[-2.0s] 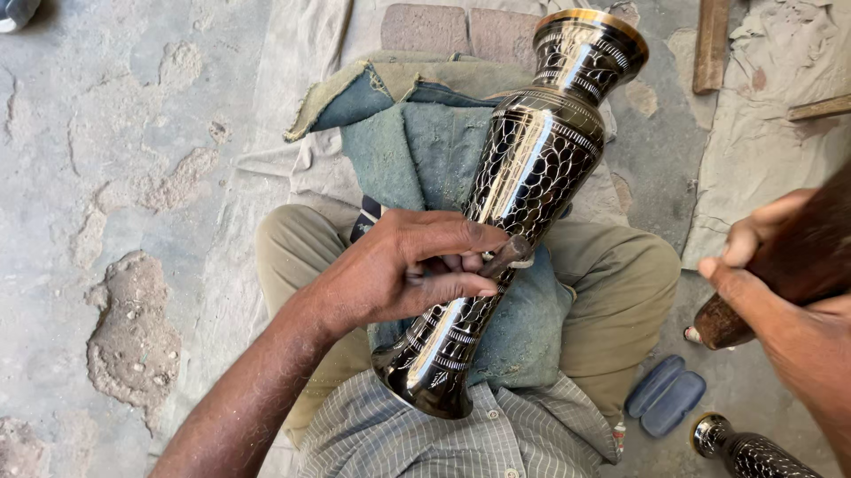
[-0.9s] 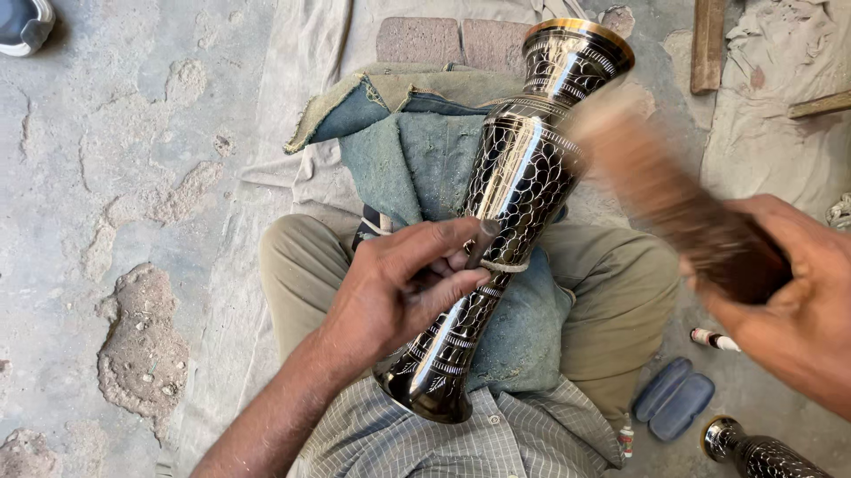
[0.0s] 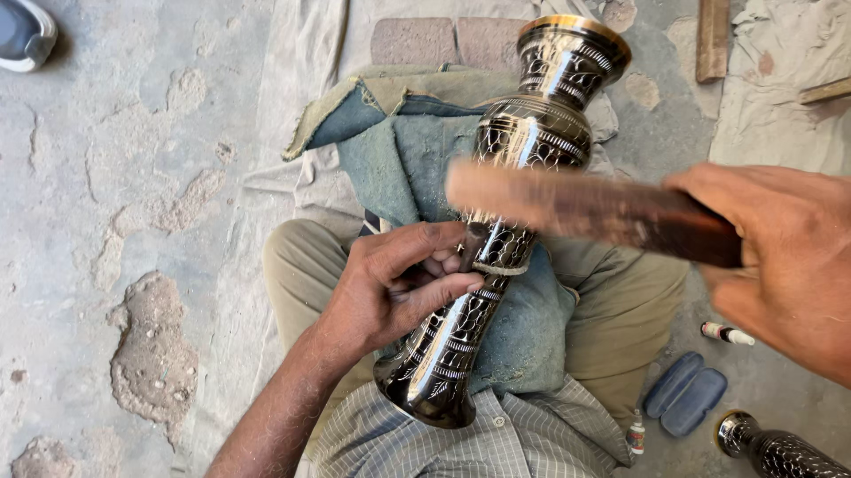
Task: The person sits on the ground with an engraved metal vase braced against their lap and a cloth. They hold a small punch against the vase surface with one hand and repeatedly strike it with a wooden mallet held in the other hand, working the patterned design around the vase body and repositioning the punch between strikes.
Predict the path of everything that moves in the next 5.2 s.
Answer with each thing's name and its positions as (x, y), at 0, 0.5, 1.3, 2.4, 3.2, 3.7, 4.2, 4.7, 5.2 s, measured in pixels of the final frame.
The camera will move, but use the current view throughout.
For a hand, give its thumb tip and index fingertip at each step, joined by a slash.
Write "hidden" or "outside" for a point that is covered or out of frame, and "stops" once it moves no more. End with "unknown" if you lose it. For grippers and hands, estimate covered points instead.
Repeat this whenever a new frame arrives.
wooden mallet: (612, 212) (611, 214) (659, 219) (612, 335) (593, 416) (593, 416) (581, 406) (572, 397) (564, 391)
small metal punch: (472, 246) (475, 250) (489, 260) (374, 256) (537, 390) (386, 290) (361, 260) (389, 278) (428, 302)
engraved black metal vase with gold rim: (507, 223) (507, 223) (507, 223) (507, 223) (507, 223) (507, 223) (507, 223) (476, 215) (488, 221)
left hand: (473, 287)/(472, 235) (478, 292)/(482, 239) (486, 302)/(492, 250) (398, 274)/(382, 245) (526, 420)/(539, 377) (421, 312)/(401, 292) (388, 274)/(374, 256) (521, 440)/(518, 421) (454, 336)/(440, 304)
right hand: (696, 251)/(663, 205) (697, 261)/(668, 207) (716, 277)/(721, 240) (599, 370)/(625, 331) (526, 413)/(548, 364) (507, 419)/(536, 352) (465, 385)/(516, 295) (498, 374)/(459, 288) (551, 412)/(564, 339)

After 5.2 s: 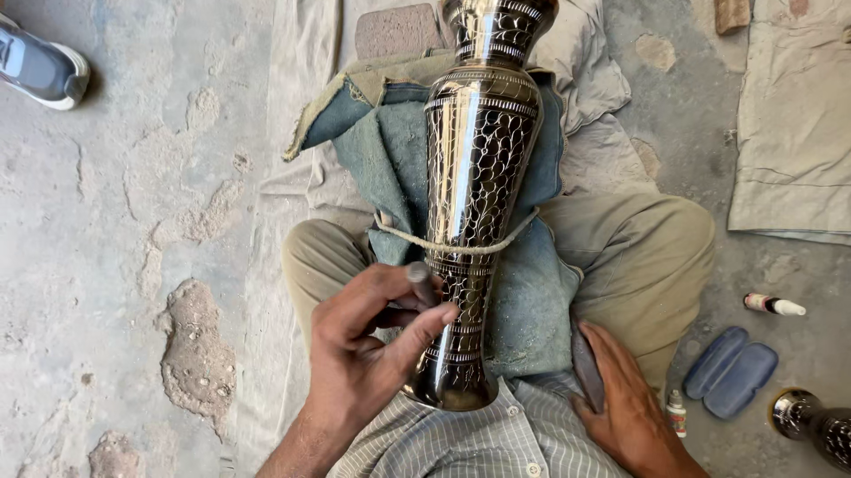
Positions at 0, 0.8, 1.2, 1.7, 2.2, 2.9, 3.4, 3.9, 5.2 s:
wooden mallet: (588, 372) (625, 194) (583, 229) (641, 163) (661, 190) (764, 227) (665, 299) (828, 300) (719, 298)
small metal punch: (424, 285) (458, 271) (465, 280) (471, 273) (474, 280) (481, 294) (483, 302) (489, 309) (471, 241)
left hand: (452, 317)/(436, 287) (469, 306)/(454, 253) (469, 310)/(455, 265) (477, 309)/(464, 257) (478, 317)/(469, 259) (475, 323)/(490, 272) (473, 332)/(496, 283) (469, 335)/(503, 296) (473, 283)/(471, 231)
right hand: (576, 394)/(584, 319) (675, 275)/(671, 230) (704, 266)/(658, 216) (674, 239)/(657, 174) (701, 269)/(704, 246) (723, 302)/(720, 262) (723, 328)/(724, 287) (715, 331)/(738, 297) (689, 364)/(695, 326)

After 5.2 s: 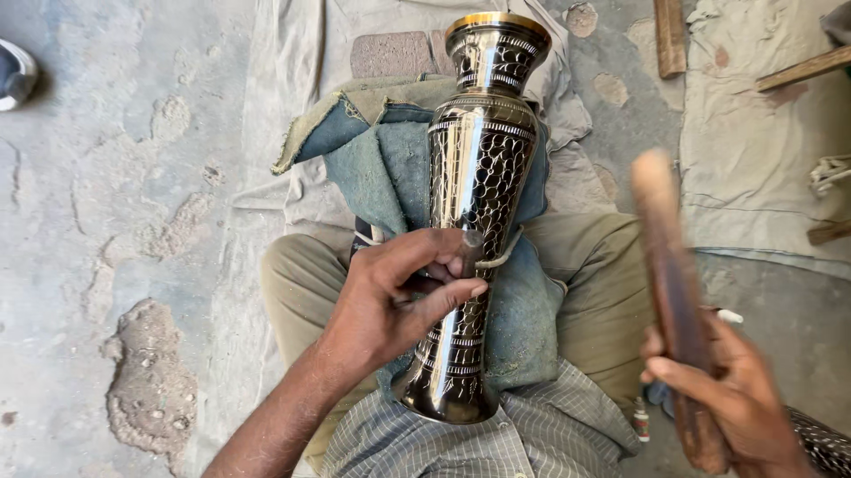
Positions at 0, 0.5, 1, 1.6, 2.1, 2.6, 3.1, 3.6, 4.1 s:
wooden mallet: (678, 308) (658, 202) (599, 185) (557, 244) (577, 236) (661, 243) (661, 195) (793, 149) (801, 177)
small metal punch: (471, 255) (496, 257) (498, 256) (501, 267) (492, 257) (496, 257) (479, 244) (486, 252) (487, 258)
left hand: (473, 296)/(470, 245) (489, 289)/(491, 241) (492, 290)/(497, 242) (498, 290)/(512, 246) (488, 289)/(498, 242) (488, 287)/(502, 241) (477, 282)/(481, 229) (479, 287)/(488, 237) (478, 289)/(489, 238)
right hand: (657, 369)/(660, 334) (671, 298)/(677, 255) (637, 280)/(635, 222) (651, 309)/(651, 253) (633, 313)/(639, 263) (661, 326)/(681, 283) (654, 290)/(666, 259) (719, 280)/(698, 233) (713, 289)/(694, 230)

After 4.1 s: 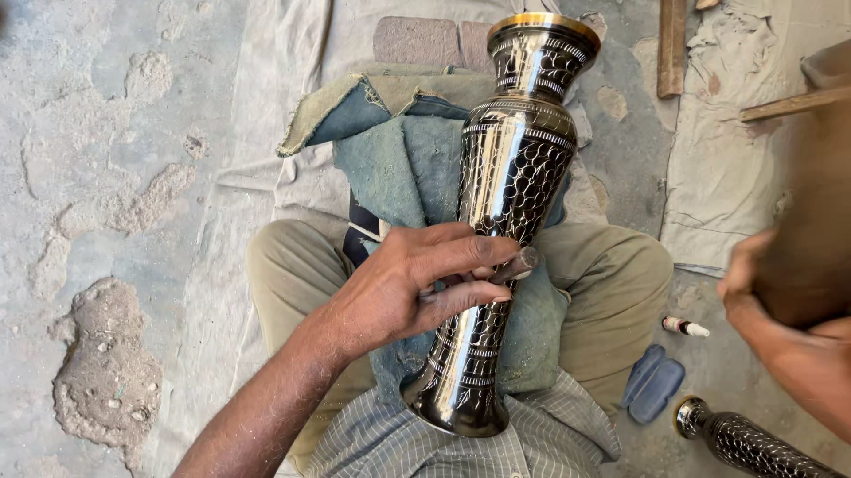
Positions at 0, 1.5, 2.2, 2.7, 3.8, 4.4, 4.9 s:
wooden mallet: (814, 212) (624, 274) (640, 250) (618, 264) (607, 302) (611, 295) (702, 271)
small metal punch: (513, 267) (495, 277) (533, 280) (535, 281) stops
left hand: (501, 298)/(517, 246) (507, 296)/(514, 257) (521, 308)/(537, 268) (522, 310)/(541, 270) stops
right hand: (716, 311)/(705, 253) (718, 324)/(713, 267) (653, 329)/(657, 293) (632, 327)/(648, 297) (643, 339)/(659, 304) (647, 343)/(659, 307) (649, 343)/(659, 312)

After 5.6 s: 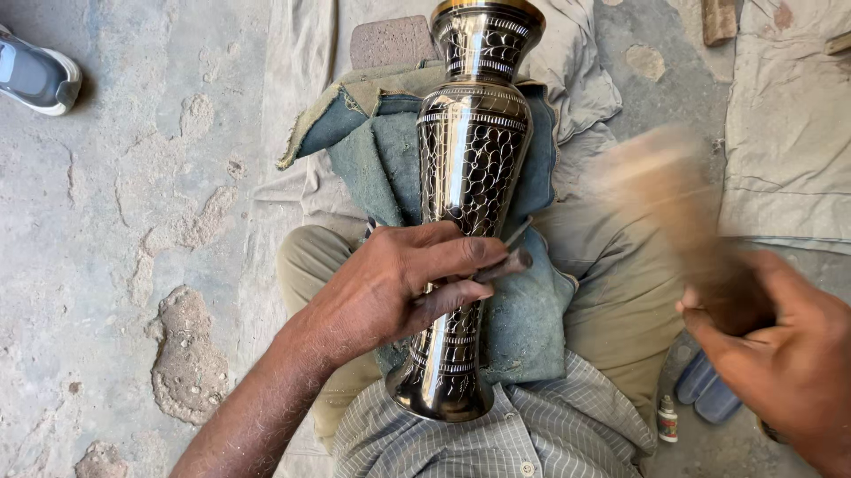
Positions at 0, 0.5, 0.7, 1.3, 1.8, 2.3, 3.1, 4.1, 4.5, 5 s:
wooden mallet: (691, 232) (705, 205) (781, 175) (817, 257) (701, 222) (765, 237) (756, 212) (587, 223) (590, 211) (673, 158)
small metal punch: (504, 267) (501, 256) (501, 258) (490, 253) (490, 265) (502, 269) (512, 248) (505, 254) stops
left hand: (491, 296)/(509, 251) (492, 288)/(506, 239) (489, 290)/(503, 241) (482, 288)/(491, 239) (481, 298)/(499, 248) (483, 300)/(508, 250) (499, 280)/(515, 234) (489, 288)/(500, 239) stops
right hand: (693, 309)/(702, 278) (693, 291)/(685, 253) (697, 293)/(701, 263) (724, 256)/(733, 255) (726, 306)/(732, 269) (729, 310)/(738, 277) (649, 304)/(668, 274) (635, 290)/(644, 240) (624, 279)/(638, 234) (612, 265)/(625, 242)

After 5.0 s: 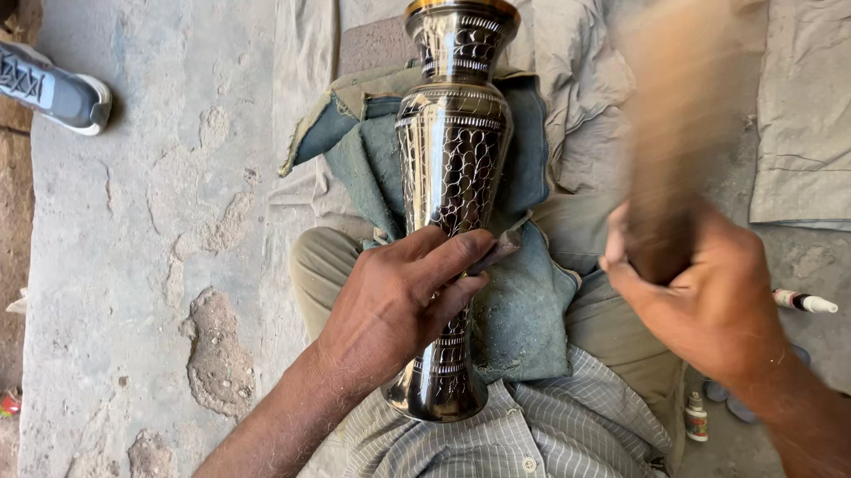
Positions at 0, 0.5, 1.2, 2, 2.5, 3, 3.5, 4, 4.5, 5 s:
wooden mallet: (672, 146) (548, 222) (762, 216) (754, 262) (769, 336) (639, 230) (624, 230) (608, 239) (660, 216) (598, 233)
small metal punch: (493, 255) (492, 258) (504, 262) (517, 276) (510, 261) (509, 240) (507, 245) stops
left hand: (479, 289)/(490, 238) (481, 285)/(490, 237) (481, 290)/(501, 244) (491, 303)/(518, 263) (504, 288)/(510, 250) (492, 279)/(501, 229) (487, 283)/(499, 235) stops
right hand: (611, 261)/(623, 237) (626, 291)/(602, 238) (668, 298)/(683, 279) (666, 307)/(684, 291) (618, 306)/(658, 295) (651, 302)/(665, 272) (639, 295)/(654, 265) (632, 300)/(641, 274) (636, 292)/(653, 249) (636, 294)/(642, 266)

